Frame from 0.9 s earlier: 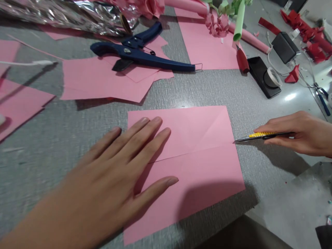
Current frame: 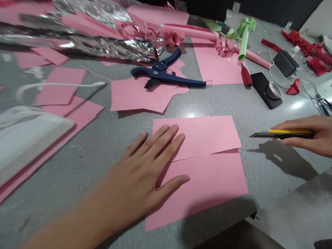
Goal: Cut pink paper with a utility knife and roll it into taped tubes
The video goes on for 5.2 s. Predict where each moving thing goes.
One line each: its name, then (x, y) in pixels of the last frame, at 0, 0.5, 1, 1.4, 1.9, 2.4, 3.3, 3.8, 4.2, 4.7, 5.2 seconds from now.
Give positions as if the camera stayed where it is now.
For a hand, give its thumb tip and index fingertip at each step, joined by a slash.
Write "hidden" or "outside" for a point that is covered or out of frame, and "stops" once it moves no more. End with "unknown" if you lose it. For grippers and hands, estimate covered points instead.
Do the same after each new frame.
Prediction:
yellow and black utility knife: (284, 133) (219, 124) (230, 122) (239, 128) (241, 132) (236, 139) (233, 143) (232, 143) (233, 143) (237, 142) (241, 141)
pink paper strip: (197, 185) (201, 185) (165, 194) (154, 164) stops
pink paper piece: (196, 137) (195, 138) (211, 140) (210, 157) (209, 162) (205, 161) stops
left hand: (185, 177)/(186, 136) (178, 178)/(195, 170) (173, 172)/(188, 166) (210, 168)/(202, 143) (205, 170)/(206, 135) (209, 166)/(207, 133) (209, 167)/(208, 133) (208, 170)/(209, 133) stops
right hand: (277, 143)/(268, 131) (216, 137)/(215, 135) (222, 137)/(224, 136) (233, 142)/(231, 139) (237, 141)/(234, 137) (234, 148)/(230, 143) (233, 149)/(227, 147) (235, 149)/(228, 148) (237, 149)/(231, 148) (239, 148)/(234, 148) (244, 147)/(238, 146)

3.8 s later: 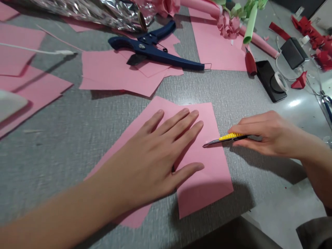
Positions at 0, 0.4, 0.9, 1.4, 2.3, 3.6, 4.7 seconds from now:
yellow and black utility knife: (231, 138) (233, 138) (237, 137) (242, 136) (249, 135) (255, 134) (246, 140)
left hand: (203, 166)/(206, 125) (203, 165)/(206, 125) (204, 166)/(206, 124) (202, 164)/(204, 124) (201, 163)/(205, 124) (203, 163)/(203, 124) (162, 160)/(180, 151)
right hand: (234, 144)/(227, 143) (237, 144)/(229, 143) (239, 144)/(233, 143) (245, 143)/(237, 141) (250, 143)/(243, 139) (254, 142)/(247, 137) (239, 151)/(236, 146)

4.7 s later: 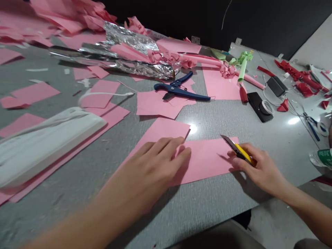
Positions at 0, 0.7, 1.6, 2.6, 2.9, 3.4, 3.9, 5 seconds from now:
yellow and black utility knife: (239, 150) (240, 156) (226, 160) (226, 159) (226, 160) (226, 160) (228, 160) (235, 159)
pink paper piece: (205, 159) (204, 175) (203, 169) stops
left hand: (178, 164)/(190, 159) (206, 177)/(206, 150) (206, 176)/(205, 145) stops
right hand: (233, 158)/(232, 156) (236, 163)/(232, 156) (227, 165)/(219, 163) (227, 166)/(221, 164) (227, 165)/(220, 164) (228, 165)/(221, 164) (230, 165)/(224, 165) (236, 165)/(232, 163)

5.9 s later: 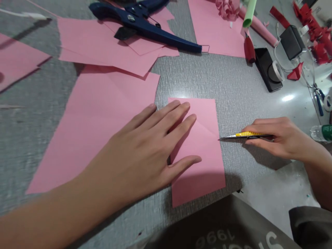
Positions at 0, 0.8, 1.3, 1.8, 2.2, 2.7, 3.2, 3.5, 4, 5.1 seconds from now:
yellow and black utility knife: (247, 136) (244, 127) (222, 88) (228, 91) (229, 90) (229, 90) (227, 90) (226, 92) (223, 95) (222, 95)
pink paper piece: (196, 149) (194, 117) (195, 125) (197, 124) (210, 149) (197, 166) (218, 239) (11, 20) (97, 52) (109, 42)
pink paper square: hidden (201, 182) (201, 182) (218, 178) (222, 178) (228, 189) hidden (63, 46) (98, 68) hidden
left hand: (197, 155)/(196, 119) (204, 159)/(194, 114) (199, 142)/(195, 121) (209, 189)/(210, 134) (209, 182)/(218, 162) (212, 195)/(219, 182) (196, 198)/(212, 189) (37, 12)/(45, 17) (71, 30)/(67, 18) (127, 73)/(136, 71)
right hand: (247, 143)/(239, 140) (239, 133)/(234, 128) (217, 93)/(212, 94) (224, 96)/(219, 94) (225, 94)/(220, 92) (224, 95)/(220, 94) (224, 96)/(219, 94) (223, 96)/(218, 94) (220, 100)/(214, 97) (219, 99)/(213, 98)

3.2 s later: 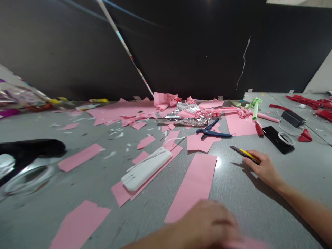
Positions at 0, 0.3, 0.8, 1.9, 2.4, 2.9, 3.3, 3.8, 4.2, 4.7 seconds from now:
pink paper strip: (195, 187) (195, 187) (195, 187) (195, 187) (195, 187) (195, 187) (195, 187) (208, 201) (229, 191) (227, 196)
pink paper piece: (240, 242) (189, 148) (193, 146) (199, 144) stops
pink paper square: (255, 245) (195, 151) (191, 152) hidden hidden hidden hidden (190, 150) stops
left hand: (229, 229)/(239, 228) (191, 143)/(187, 141) (188, 140)/(187, 136) (200, 152)/(201, 149) (202, 151)/(203, 146) (201, 150)/(203, 147) (201, 151)/(202, 149) (213, 191)/(214, 186) (226, 195)/(226, 175) (223, 197)/(223, 171)

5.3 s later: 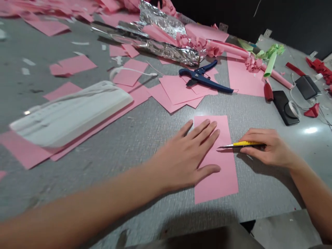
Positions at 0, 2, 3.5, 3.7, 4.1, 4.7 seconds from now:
yellow and black utility knife: (242, 145) (247, 124) (242, 142) stops
left hand: (220, 169)/(220, 132) (202, 156)/(210, 127) (213, 162)/(213, 128) (212, 162)/(213, 128) (213, 162)/(213, 128) (211, 160)/(216, 128)
right hand: (240, 149)/(236, 148) (246, 126)/(240, 131) (241, 147)/(236, 141) (241, 146)/(235, 142) stops

